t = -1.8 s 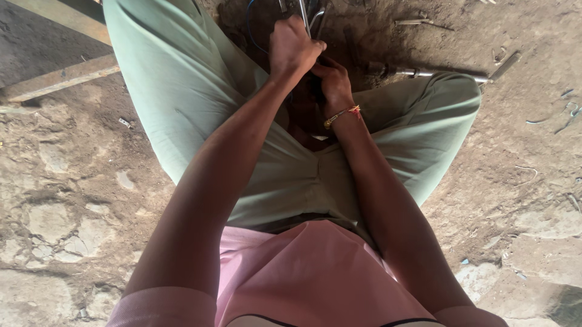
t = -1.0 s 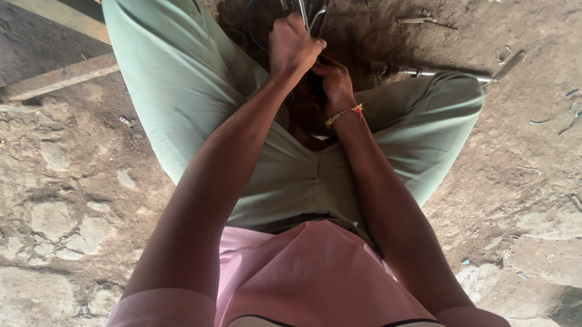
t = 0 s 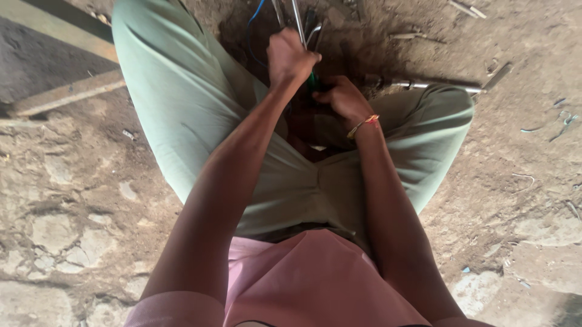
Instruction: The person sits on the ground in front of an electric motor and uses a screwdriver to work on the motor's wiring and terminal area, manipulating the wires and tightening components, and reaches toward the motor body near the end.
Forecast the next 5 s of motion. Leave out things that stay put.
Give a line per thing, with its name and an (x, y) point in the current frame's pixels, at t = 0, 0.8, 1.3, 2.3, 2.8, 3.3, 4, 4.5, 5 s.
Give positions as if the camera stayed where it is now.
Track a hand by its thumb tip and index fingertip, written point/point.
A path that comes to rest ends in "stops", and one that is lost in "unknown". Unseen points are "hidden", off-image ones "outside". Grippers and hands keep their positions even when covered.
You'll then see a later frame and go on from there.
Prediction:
green-handled screwdriver: (304, 47) (295, 44) (294, 39) (291, 43) (292, 49) (285, 49) stops
left hand: (319, 52)/(304, 54) (307, 58)/(296, 57) (298, 53)/(293, 43) (310, 58)/(291, 56) (311, 65)/(292, 57) (293, 62)/(288, 62) (301, 55)/(289, 55) (293, 55)/(295, 55) (297, 53)/(298, 51)
right hand: (312, 91)/(316, 80) (297, 99)/(295, 89) (303, 96)/(297, 88) (299, 96)/(300, 84) (305, 95)/(297, 83) (295, 94)/(291, 83) (292, 99)/(284, 83) (292, 102)/(287, 93) (283, 97)/(288, 81)

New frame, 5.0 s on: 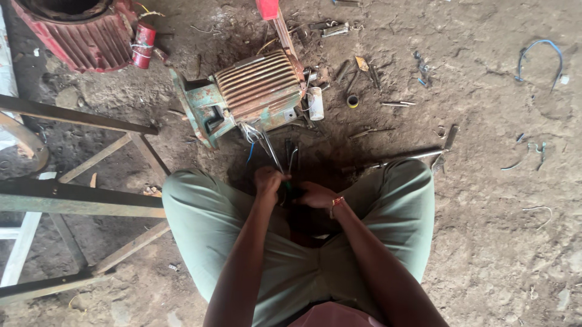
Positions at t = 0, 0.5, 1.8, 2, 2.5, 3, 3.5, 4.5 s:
left hand: (288, 168)/(289, 167) (296, 172)/(291, 172) (298, 167)/(296, 168) (300, 170)/(294, 171) (297, 167)/(293, 168) (294, 172)/(294, 165) (300, 169)/(297, 168) (293, 169)/(293, 165)
right hand: (287, 203)/(288, 189) (295, 200)/(292, 188) (294, 205)/(301, 185) (291, 208)/(295, 179) (288, 206)/(293, 179) (300, 192)/(304, 177) (296, 196)/(303, 178) (293, 196)/(300, 185)

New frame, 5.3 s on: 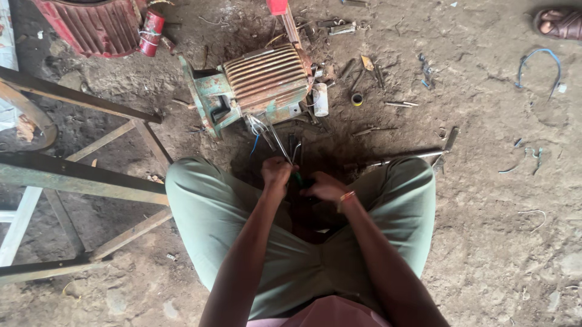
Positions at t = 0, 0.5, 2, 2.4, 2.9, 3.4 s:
green-handled screwdriver: (287, 158) (285, 159) (317, 161) (321, 159) (316, 149) (314, 156)
left hand: (296, 163)/(296, 164) (295, 161)/(293, 165) (272, 137)/(270, 140) (275, 137)/(270, 133) (315, 152)/(310, 161) (313, 136)/(310, 134)
right hand: (298, 195)/(306, 183) (293, 194)/(302, 181) (313, 188)/(319, 185) (317, 193)/(325, 188) (317, 165)/(318, 157) (335, 150)/(337, 145)

